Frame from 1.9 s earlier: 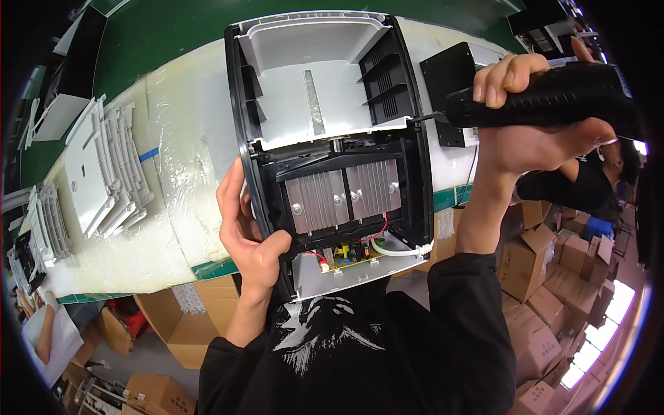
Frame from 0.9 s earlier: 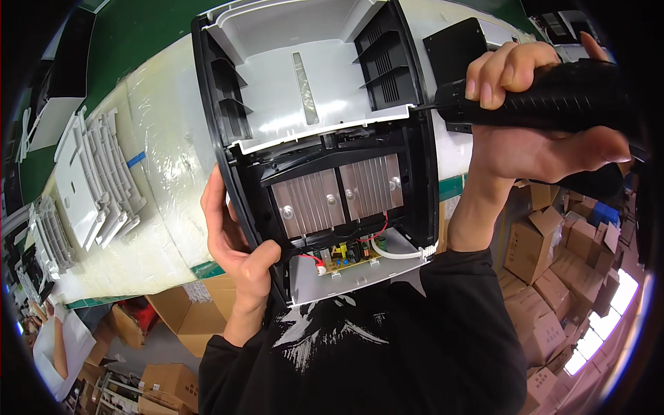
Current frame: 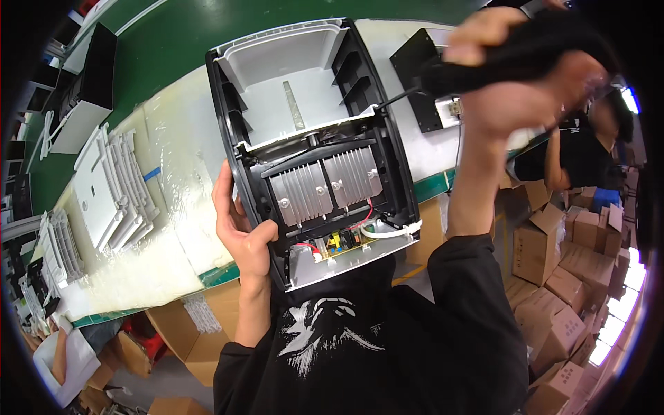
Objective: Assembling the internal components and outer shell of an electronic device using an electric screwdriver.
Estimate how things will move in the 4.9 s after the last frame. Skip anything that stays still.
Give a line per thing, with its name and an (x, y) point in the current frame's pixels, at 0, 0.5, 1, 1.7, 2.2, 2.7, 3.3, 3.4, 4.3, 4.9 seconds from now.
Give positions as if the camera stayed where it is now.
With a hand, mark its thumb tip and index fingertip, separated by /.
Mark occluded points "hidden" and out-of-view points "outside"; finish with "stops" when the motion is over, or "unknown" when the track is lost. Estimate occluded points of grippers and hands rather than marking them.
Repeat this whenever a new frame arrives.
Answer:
black and white device housing with power cord: (311, 148) (307, 148) (299, 150) (314, 139) (319, 136) (322, 140) (312, 116) (311, 119) (311, 123) (306, 163)
black electric screwdriver: (508, 57) (575, 158) (549, 85) (567, 76) outside (178, 13) (135, 21) (119, 35) (118, 67) (125, 42)
left hand: (264, 226)/(226, 163) (258, 225)/(217, 163) (253, 229)/(211, 165) (263, 224)/(236, 152) (270, 218)/(241, 151) (270, 222)/(244, 154) (263, 236)/(230, 173) (263, 237)/(230, 176) (261, 242)/(232, 181) (259, 232)/(226, 167)
right hand: (590, 82)/(529, 11) (605, 202)/(594, 136) (586, 92)/(550, 65) (607, 76)/(568, 47) unknown

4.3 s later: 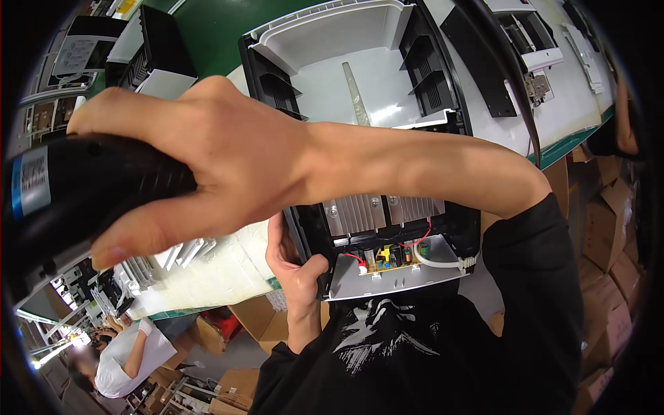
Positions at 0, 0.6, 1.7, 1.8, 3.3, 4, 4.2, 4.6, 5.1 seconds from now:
black and white device housing with power cord: (365, 122) (364, 171) (370, 148) (367, 150) (372, 159) stops
black electric screwdriver: (99, 192) (91, 163) hidden hidden hidden (584, 338) (576, 337) (573, 340) (565, 333)
left hand: (320, 259)/(286, 195) (318, 249)/(277, 183) (394, 56)/(402, 49) (392, 56)/(403, 51) (339, 253)/(283, 193) (337, 258)/(284, 196) stops
right hand: (124, 285)/(102, 141) (117, 246)/(96, 129) unknown

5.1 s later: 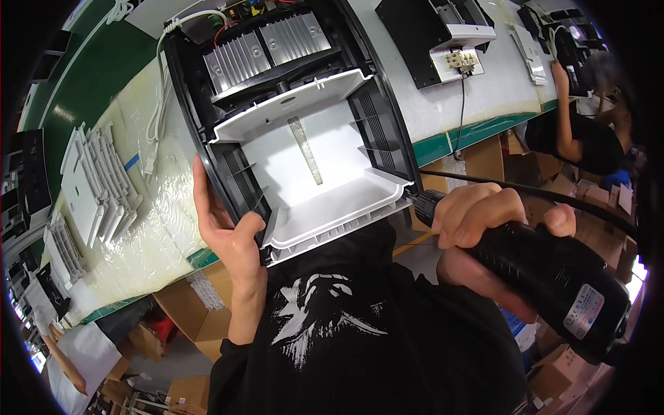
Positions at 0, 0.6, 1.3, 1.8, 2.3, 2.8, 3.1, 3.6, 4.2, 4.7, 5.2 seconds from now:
black and white device housing with power cord: (290, 112) (294, 110) (299, 106) (302, 102) (296, 108) (290, 111) (289, 110) (289, 110) (287, 109) (279, 116) (279, 114)
black electric screwdriver: (524, 259) (577, 290) (588, 126) (524, 12) (560, 138) (493, 369) (408, 369) (401, 346) (401, 348) (326, 352) (389, 334)
left hand: (255, 218)/(203, 155) (253, 216)/(195, 157) (270, 219)/(221, 157) (273, 207)/(228, 144) (280, 195)/(248, 141) (282, 195)/(251, 143) (283, 196)/(251, 144) (280, 199)/(247, 142) (283, 196)/(249, 142) (287, 191)/(287, 147) (287, 186)/(285, 144)
right hand: (528, 350)/(556, 209) (600, 362)/(596, 310) (620, 189)/(588, 110) unknown

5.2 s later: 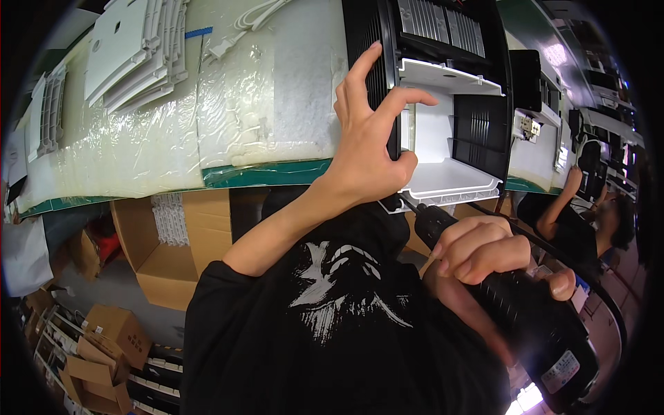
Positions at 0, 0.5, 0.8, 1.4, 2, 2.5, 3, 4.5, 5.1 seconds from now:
black and white device housing with power cord: (438, 83) (449, 90) (454, 87) (446, 82) (402, 79) (469, 11) hidden hidden hidden
black electric screwdriver: (503, 296) (582, 308) (572, 196) (528, 142) (542, 146) stops
left hand: (395, 142)/(429, 108) (371, 139)/(397, 87) (361, 149)/(371, 80) (362, 150)/(383, 100) (280, 16)/outside (375, 24)/(381, 30) unknown
right hand: (504, 393)/(572, 289) (595, 345)/(613, 302) (578, 181)/(580, 184) (530, 142)/(531, 144) (459, 204)/(451, 165) (560, 119)/(556, 83) unknown

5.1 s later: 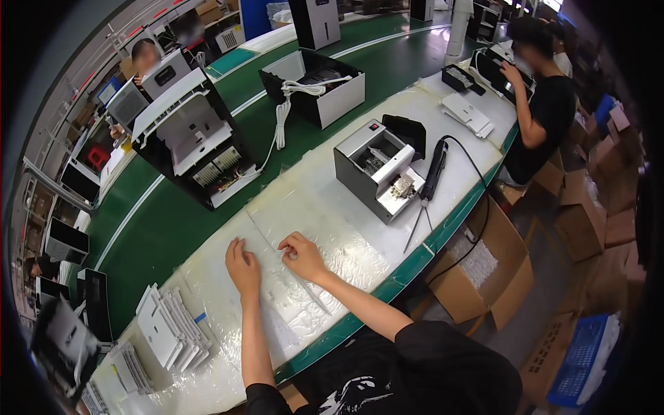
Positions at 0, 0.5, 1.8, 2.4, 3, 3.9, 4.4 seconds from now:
right hand: (285, 256)/(282, 249) (289, 246)/(288, 241) (293, 249)/(289, 246) (291, 247)/(287, 240) (291, 249)/(286, 243) (344, 338)/(315, 341) (349, 375)/(332, 370)

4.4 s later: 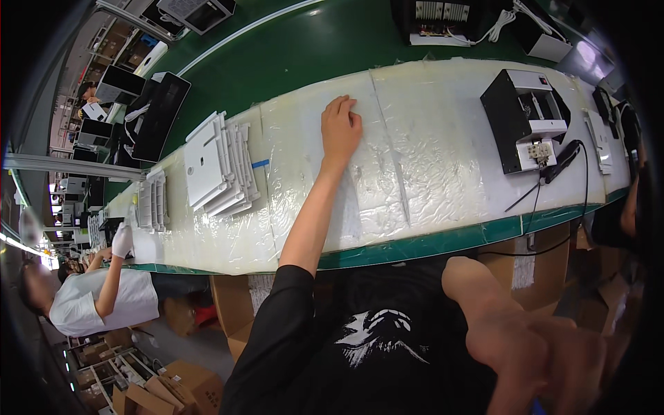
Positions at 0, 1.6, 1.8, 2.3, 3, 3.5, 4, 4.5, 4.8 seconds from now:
left hand: (358, 112)/(360, 100) (358, 114)/(360, 101) (358, 114)/(359, 101) (358, 114)/(360, 101) (383, 135)/(369, 104) (401, 143)/(371, 104) (392, 146)/(388, 118) (390, 146)/(391, 140) (390, 145)/(389, 140)
right hand: (510, 332)/(498, 317) (402, 138)/(403, 132) (399, 140)/(398, 135) (396, 143)/(393, 139) (409, 126)/(409, 117) (408, 122)/(406, 117) (421, 122)/(416, 121) stops

